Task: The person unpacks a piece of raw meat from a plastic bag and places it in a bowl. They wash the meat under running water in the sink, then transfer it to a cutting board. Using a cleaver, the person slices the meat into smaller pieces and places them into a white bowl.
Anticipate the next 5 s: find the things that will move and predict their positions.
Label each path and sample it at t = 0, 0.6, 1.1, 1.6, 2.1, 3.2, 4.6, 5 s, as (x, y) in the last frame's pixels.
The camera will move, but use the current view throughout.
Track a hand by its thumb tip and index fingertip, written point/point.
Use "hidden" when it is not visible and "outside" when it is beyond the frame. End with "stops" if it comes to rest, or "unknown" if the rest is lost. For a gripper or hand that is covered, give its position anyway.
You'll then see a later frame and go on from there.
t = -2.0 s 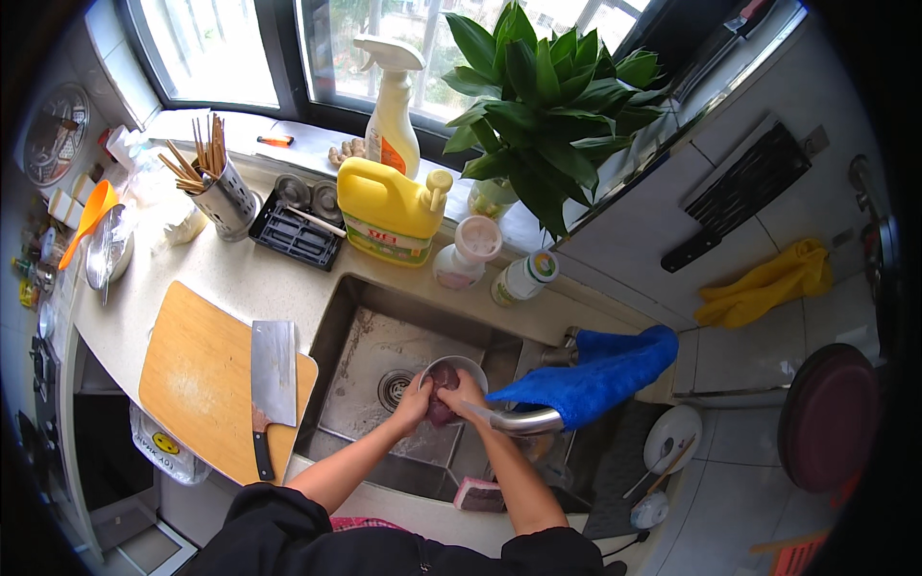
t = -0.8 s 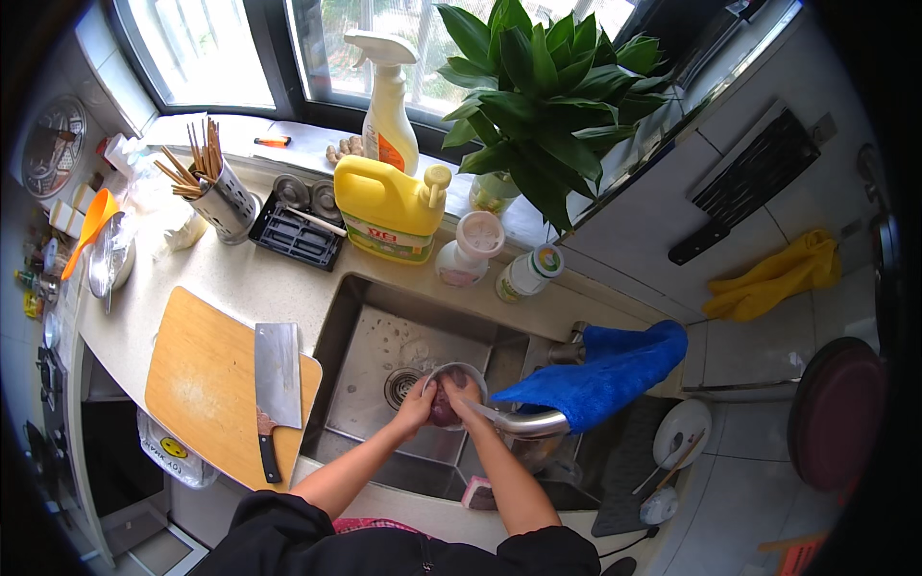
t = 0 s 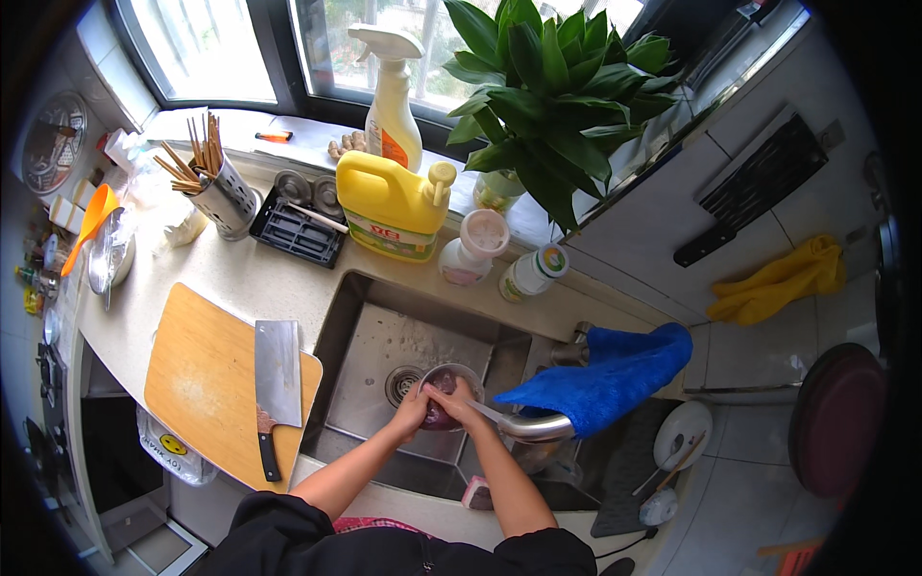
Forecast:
white and blue bowl: (451, 393) (452, 388) (449, 387) (453, 391) (448, 392) (444, 370) (437, 390) (441, 387)
left hand: (428, 383)/(436, 381) (429, 376)/(437, 375) (425, 375)/(432, 375) (431, 380)/(438, 380) (429, 379)/(435, 377) (416, 384)/(432, 351) (417, 409)/(426, 375) (425, 403)/(435, 375)
right hand: (436, 379)/(441, 376) (441, 381)/(444, 374) (435, 403)/(454, 382) (441, 390)/(455, 381) (437, 394)/(450, 376) (459, 399)/(458, 378) (427, 377)/(440, 368) (456, 385)/(456, 380)

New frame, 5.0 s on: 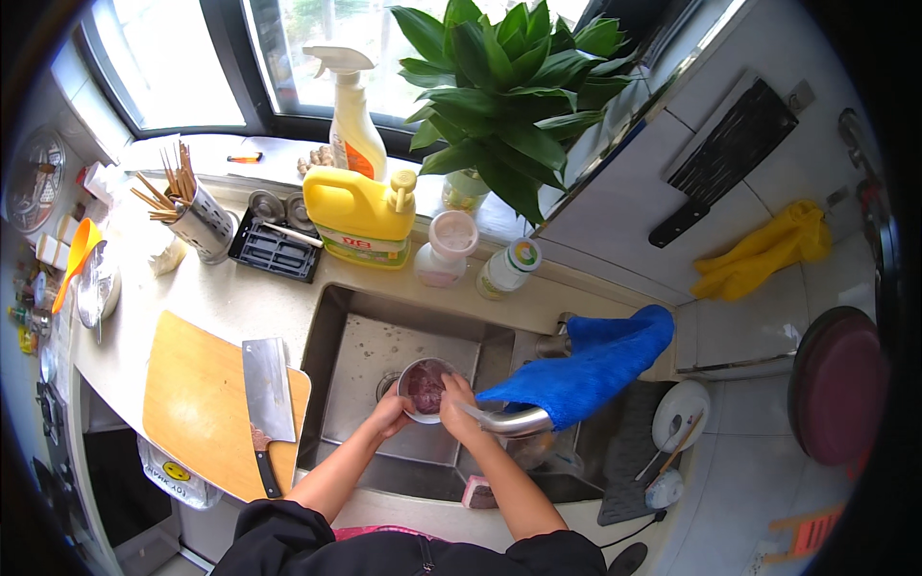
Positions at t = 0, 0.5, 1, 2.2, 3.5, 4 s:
white and blue bowl: (426, 390) (440, 394) (432, 389) (421, 414) (377, 495) (250, 414)
piece of dark red raw meat: (425, 389) (435, 395) (419, 380) hidden (432, 457) (436, 416)
left hand: (413, 408)/(420, 379) (425, 391)/(430, 382) (419, 399)/(419, 375) (393, 419)/(404, 379) (365, 448)/(385, 439) (255, 398)/(246, 371)
right hand: (440, 387)/(440, 382) (454, 428)/(455, 415) (586, 327)/(588, 322) (405, 404)/(422, 385) (434, 428)/(437, 422) (445, 395)/(470, 386)

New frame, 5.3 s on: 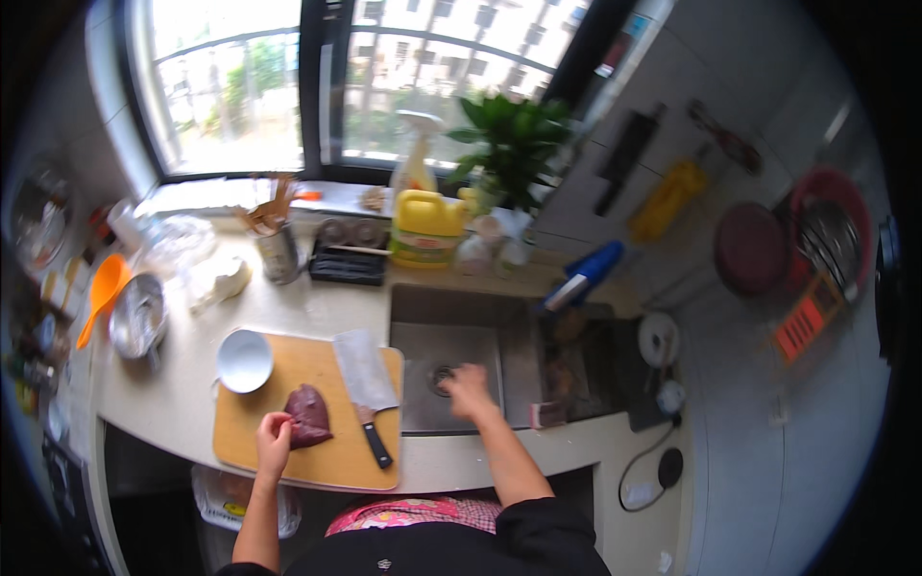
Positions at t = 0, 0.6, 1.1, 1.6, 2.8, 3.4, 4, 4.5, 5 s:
left hand: (288, 420)/(290, 418) (369, 446)/(374, 446) (414, 456)/(418, 455) (435, 464)/(438, 463) (438, 483)/(441, 480) (440, 485)/(442, 483) (446, 484)/(448, 482) (443, 490)/(442, 487) (390, 485)/(389, 481)
right hand: (447, 386)/(446, 383) (576, 395)/(575, 395) (526, 397)/(523, 395) (555, 389)/(553, 388) (538, 397)/(536, 382) (571, 369)/(571, 374) (559, 385)/(553, 384) (558, 382)/(557, 380) (496, 410)/(491, 408)

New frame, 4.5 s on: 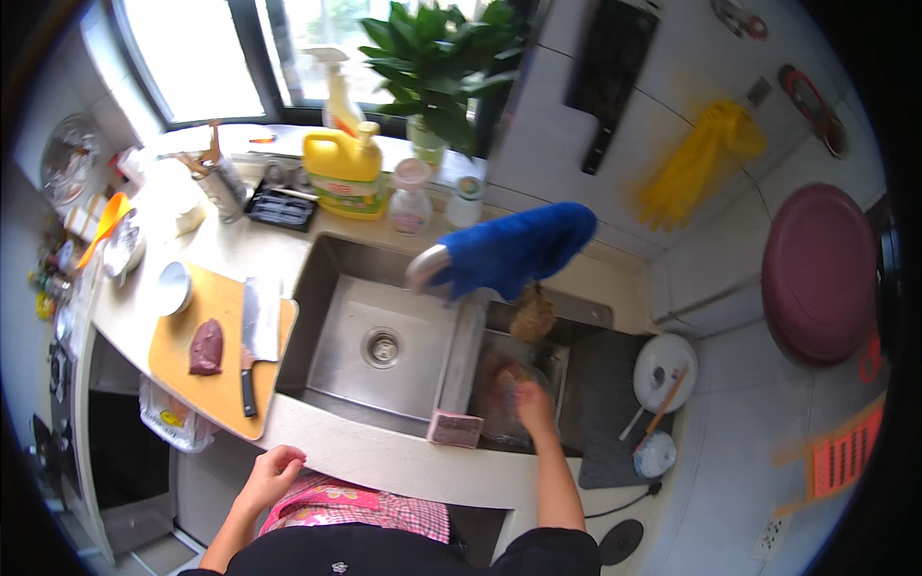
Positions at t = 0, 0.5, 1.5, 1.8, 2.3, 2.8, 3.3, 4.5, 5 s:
piece of dark red raw meat: (206, 348) (206, 348) (224, 346) (234, 356) (237, 361) (254, 326) (241, 351) (236, 334) (226, 335)
steel cleaver with black handle: (259, 331) (259, 331) (301, 313) (319, 313) (321, 330) (310, 316) (291, 319) (247, 331) (245, 323)
clear plastic bag with food: (506, 393) (463, 402) hidden hidden hidden hidden hidden hidden hidden
left hand: (299, 461)/(302, 458) (249, 433)/(255, 429) (233, 356)/(219, 335) (242, 367)/(231, 343) (246, 364)/(244, 350) (262, 364)/(268, 345) (247, 371)/(254, 359) (258, 357)/(262, 340) (259, 352)/(264, 334)
right hand: (520, 389)/(521, 386) (348, 399)/(346, 394) (306, 368)/(315, 360) (324, 380)/(330, 381) (341, 383)/(331, 391) (300, 376)/(303, 371) (282, 376)/(287, 371) (260, 389)/(285, 375) (250, 381)/(276, 360)

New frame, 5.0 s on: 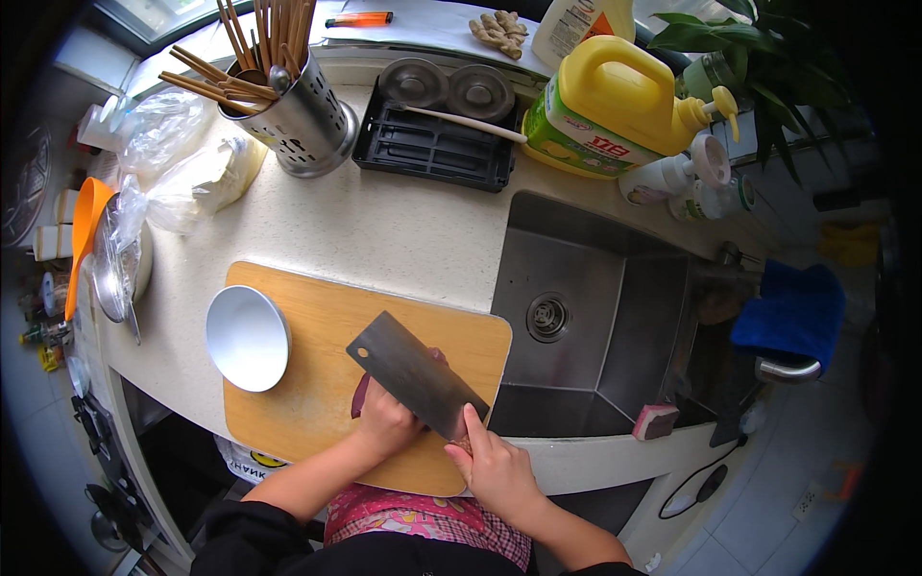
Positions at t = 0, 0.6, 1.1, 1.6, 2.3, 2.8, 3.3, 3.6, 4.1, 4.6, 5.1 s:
piece of dark red raw meat: (372, 392) (372, 389) (383, 383) (375, 389) (401, 384) (394, 388) (374, 389) (381, 384) (392, 381) (400, 383) (380, 387)
steel cleaver with black handle: (421, 380) (425, 378) (444, 410) (418, 374) (438, 355) (428, 401) (405, 367) (431, 387) (422, 357) (463, 372) (404, 361)
left hand: (429, 396)/(437, 373) (438, 392)/(437, 372) (435, 397)/(435, 382) (433, 395)/(440, 377) (433, 394)/(432, 387) (435, 401)/(433, 381) (434, 400)/(433, 379) (438, 402)/(434, 383) (436, 404)/(436, 392) (436, 408)/(438, 397) (430, 414)/(431, 401)
right hand: (447, 453)/(474, 410) (451, 441)/(471, 402) (479, 481)/(495, 444) (458, 442)/(472, 407) (474, 424)/(476, 402) (472, 467)/(486, 429) (447, 439)/(463, 403) (468, 451)/(475, 423) (464, 428)/(467, 414) (504, 439)/(490, 425) (445, 428)/(456, 402)

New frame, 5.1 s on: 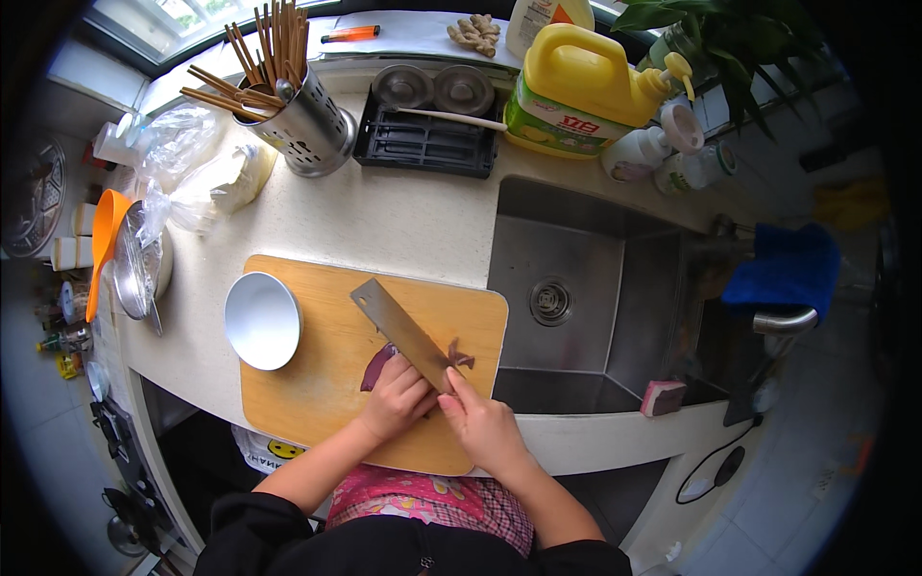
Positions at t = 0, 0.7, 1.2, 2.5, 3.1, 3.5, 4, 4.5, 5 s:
piece of dark red raw meat: (386, 366) (417, 375) (420, 372) (398, 369) (414, 369) (405, 373) stops
steel cleaver with black handle: (408, 338) (495, 362) (508, 372) (404, 347) (436, 389) (419, 365) (442, 344) (427, 380) (412, 358)
left hand: (434, 391)/(435, 377) (398, 398)/(395, 375) (423, 395)/(424, 375) (428, 393)/(432, 376) (425, 391)/(430, 369) (430, 388)/(435, 367) (429, 385)/(432, 374) (424, 389)/(425, 365) (429, 383)/(430, 362)
right hand: (448, 401)/(458, 377) (494, 439)/(493, 432) (499, 434)/(495, 431) (437, 416)/(458, 385) (473, 456)/(486, 427) (458, 423)/(471, 398) (473, 403)/(475, 384) (477, 436)/(489, 406) (453, 410)/(463, 384)

